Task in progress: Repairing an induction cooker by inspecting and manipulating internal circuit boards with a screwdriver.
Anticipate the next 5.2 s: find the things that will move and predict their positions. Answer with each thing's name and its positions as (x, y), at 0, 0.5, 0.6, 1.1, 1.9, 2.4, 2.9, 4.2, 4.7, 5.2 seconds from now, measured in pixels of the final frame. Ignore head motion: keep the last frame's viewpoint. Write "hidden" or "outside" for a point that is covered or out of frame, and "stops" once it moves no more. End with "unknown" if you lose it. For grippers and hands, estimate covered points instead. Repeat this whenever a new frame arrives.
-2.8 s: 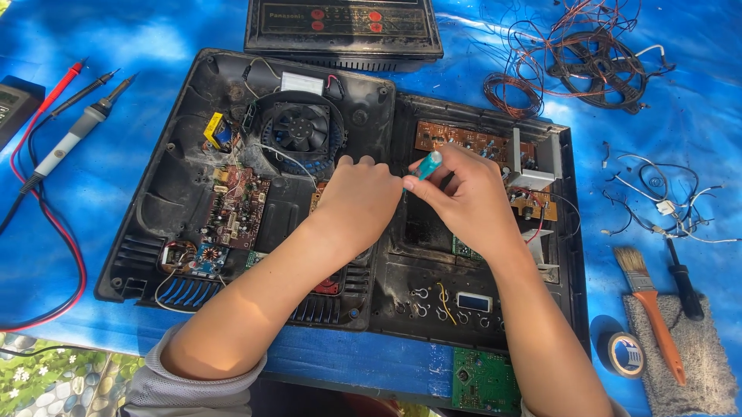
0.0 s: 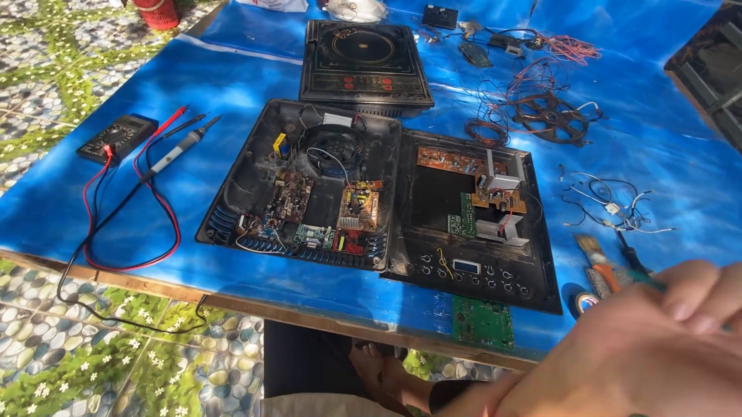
teal-handled screwdriver: hidden hidden hidden hidden (484, 242) (495, 238) stops

